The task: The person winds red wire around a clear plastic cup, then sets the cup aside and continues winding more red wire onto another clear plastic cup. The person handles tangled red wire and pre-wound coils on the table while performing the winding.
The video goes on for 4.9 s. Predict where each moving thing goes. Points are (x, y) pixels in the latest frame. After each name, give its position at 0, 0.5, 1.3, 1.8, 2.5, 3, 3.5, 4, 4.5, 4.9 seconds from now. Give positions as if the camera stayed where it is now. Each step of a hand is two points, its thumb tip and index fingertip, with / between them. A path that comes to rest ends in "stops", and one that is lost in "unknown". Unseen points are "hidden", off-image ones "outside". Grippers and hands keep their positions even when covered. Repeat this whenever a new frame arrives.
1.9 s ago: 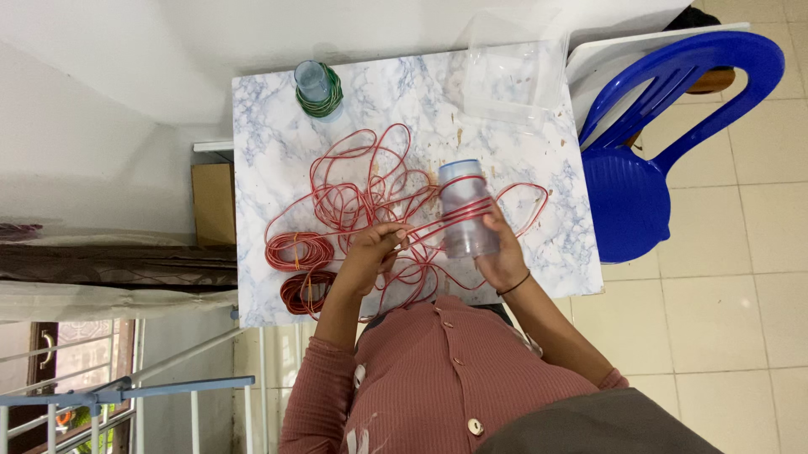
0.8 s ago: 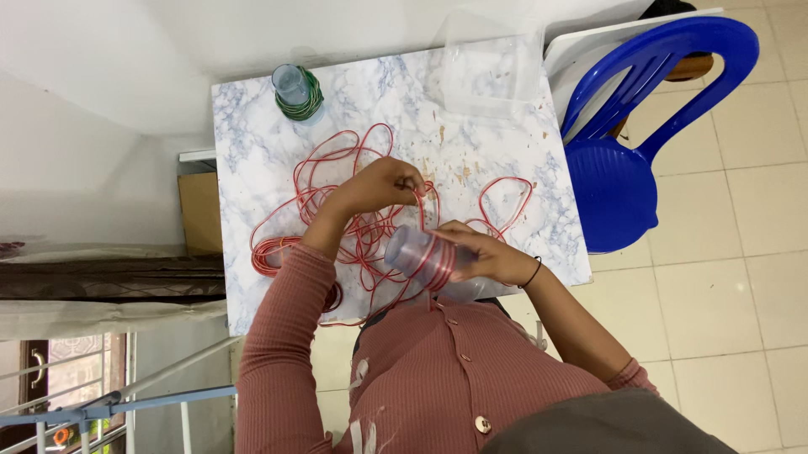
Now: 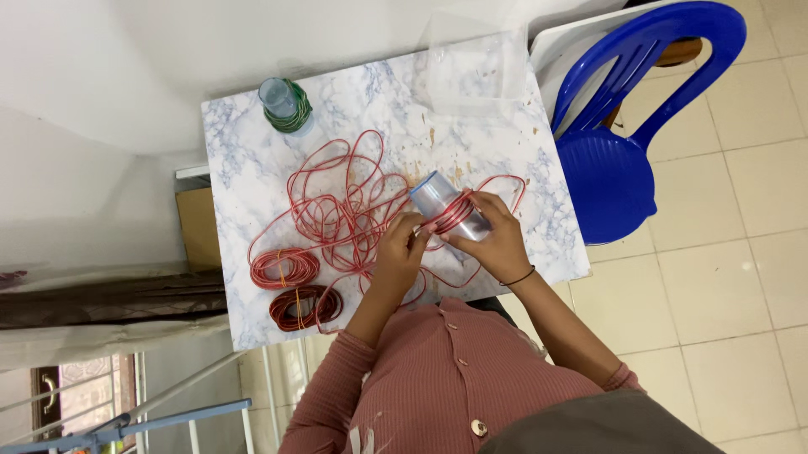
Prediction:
clear plastic cup: (449, 209) (450, 217) (435, 256) (432, 221) (418, 230) (423, 240) (422, 225) (423, 215) (421, 219) (431, 220)
left hand: (431, 231)/(426, 224) (424, 247)/(422, 239) (425, 229)/(429, 218) (423, 261)/(425, 251) (393, 255)/(401, 234) (407, 242)/(418, 240) (404, 248)/(411, 254) (404, 242)/(404, 230) (409, 243)/(407, 235) (428, 253)/(432, 235)
right hand: (448, 240)/(467, 195) (452, 240)/(466, 192) (444, 279)/(429, 236) (439, 249)/(470, 203) (441, 251)/(435, 210) (453, 241)/(430, 222) (436, 237)/(438, 198) (441, 223)/(437, 192) (440, 217)/(432, 199) (448, 229)/(442, 202)

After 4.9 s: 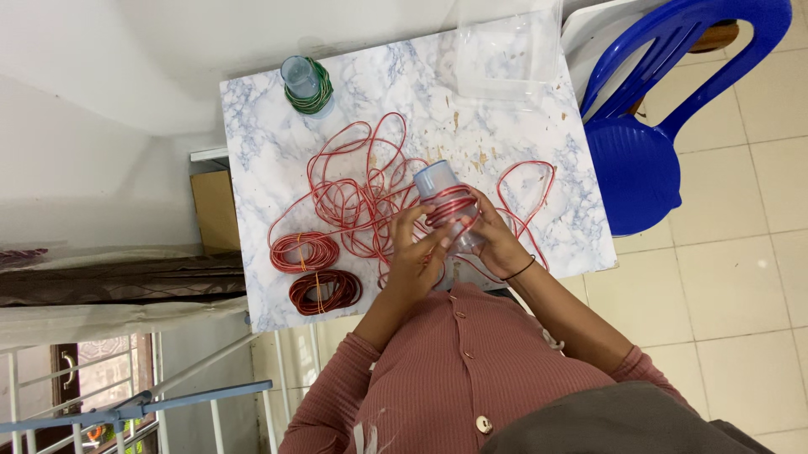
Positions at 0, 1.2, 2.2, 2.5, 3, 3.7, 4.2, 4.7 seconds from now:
clear plastic cup: (449, 207) (480, 218) (470, 197) (433, 252) (468, 184) (450, 211) (457, 143) (438, 180)
left hand: (446, 240)/(451, 221) (408, 233)/(419, 229) (418, 242)/(418, 244) (426, 205)/(419, 203) (446, 228)/(442, 215) (380, 133)/(383, 126) (434, 208)/(436, 199) (413, 178)/(412, 171)
right hand: (468, 216)/(461, 189) (514, 228)/(465, 205) (493, 214)/(479, 181) (466, 272)/(435, 227) (465, 209)/(483, 167) (451, 234)/(451, 197) (486, 152)/(464, 138) (441, 201)/(445, 161)

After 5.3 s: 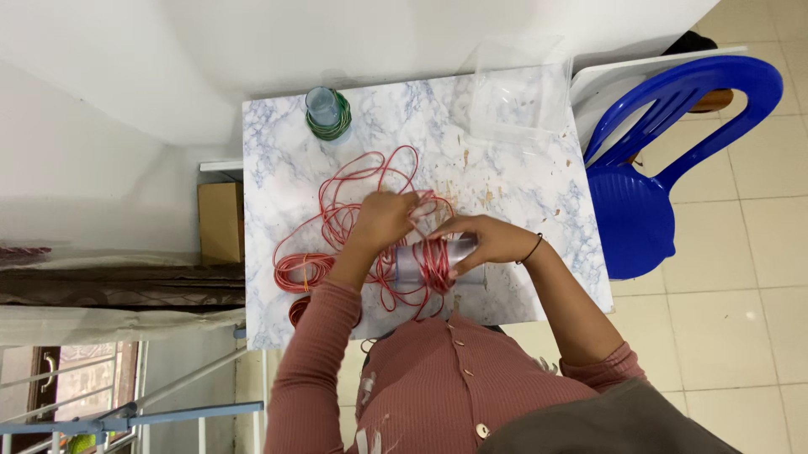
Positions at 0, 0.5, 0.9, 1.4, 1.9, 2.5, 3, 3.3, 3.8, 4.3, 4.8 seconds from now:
clear plastic cup: (436, 261) (459, 195) (456, 193) (426, 268) (455, 212) (437, 275) (436, 226) (440, 214) (434, 260) (437, 207) (435, 273)
long loose red wire: (385, 240) (379, 223) (383, 223) (381, 227) (381, 226) (390, 233) (382, 226) (382, 226) (384, 247) (434, 205) (427, 273)
left hand: (414, 221)/(412, 207) (444, 221)/(434, 213) (445, 236)/(440, 233) (425, 233)/(410, 232) (424, 252)/(408, 256) (394, 228)/(398, 224) (422, 256)/(415, 237) (423, 253)/(416, 238) (391, 208)/(388, 206) (427, 252)/(416, 249) (407, 224)/(405, 220)
right hand: (456, 277)/(427, 236) (463, 214)/(475, 178) (475, 201)/(471, 179) (456, 277)/(423, 235) (450, 235)/(466, 196) (459, 279)/(437, 244) (438, 251)/(448, 213) (451, 221)/(460, 196) (444, 282)/(419, 249) (444, 221)/(453, 184) (449, 294)/(425, 266)

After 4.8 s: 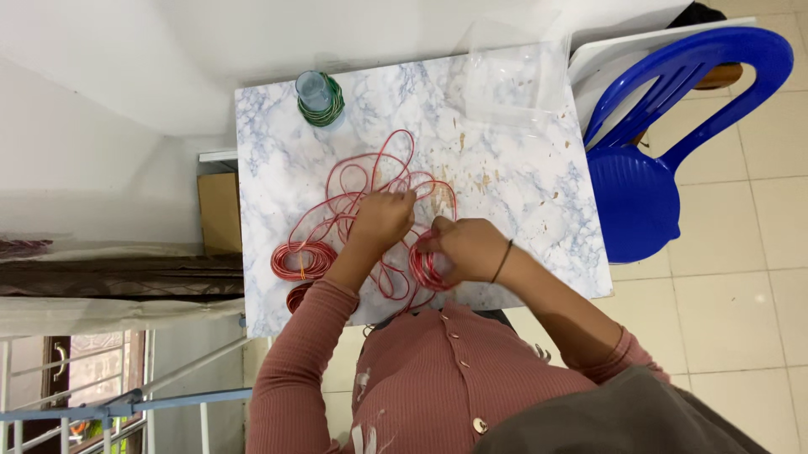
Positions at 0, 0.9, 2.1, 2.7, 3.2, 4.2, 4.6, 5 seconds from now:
clear plastic cup: (433, 259) (452, 207) (489, 189) (446, 213) (437, 197) (420, 195) (421, 200) (434, 208)
long loose red wire: (425, 259) (456, 211) (489, 195) (437, 212) (436, 192) (420, 191) (420, 196) (431, 206)
left hand: (405, 210)/(403, 206) (435, 247)/(423, 251) (404, 239)/(389, 246) (411, 215)/(410, 200) (428, 222)/(419, 216) (413, 219)/(402, 218) (417, 219)/(394, 199) (435, 231)/(398, 187)
right hand: (447, 280)/(423, 252) (491, 215)/(467, 191) (517, 187)/(479, 165) (449, 233)/(447, 197) (453, 207)/(459, 184) (448, 206)/(433, 195) (455, 214)/(429, 202) (469, 218)/(435, 209)

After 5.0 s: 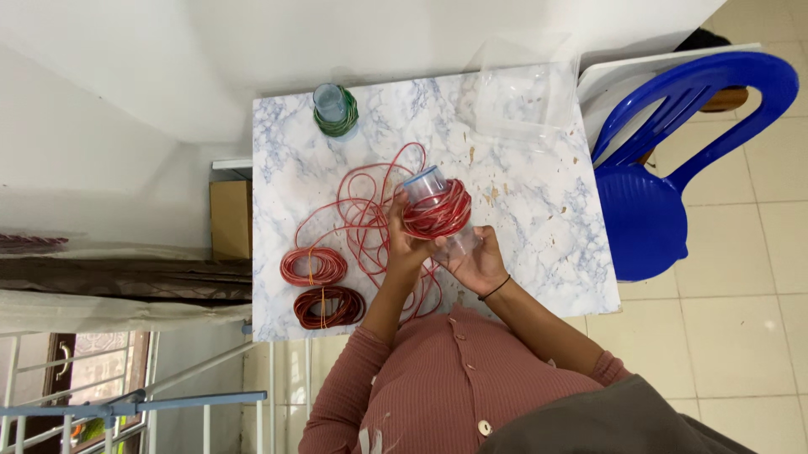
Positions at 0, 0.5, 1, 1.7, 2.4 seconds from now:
clear plastic cup: (439, 213) (428, 222) (439, 249) (429, 240) (417, 227)
long loose red wire: (437, 212) (427, 215) (439, 217) (427, 201) (414, 180)
left hand: (441, 236)/(405, 192) (421, 237)/(397, 194) (412, 224)/(427, 213) (405, 201)/(418, 198) (391, 182)/(400, 181)
right hand: (473, 225)/(440, 215) (461, 232)/(465, 196) (443, 233)/(449, 205) (435, 212)/(441, 195) (425, 187)/(428, 179)

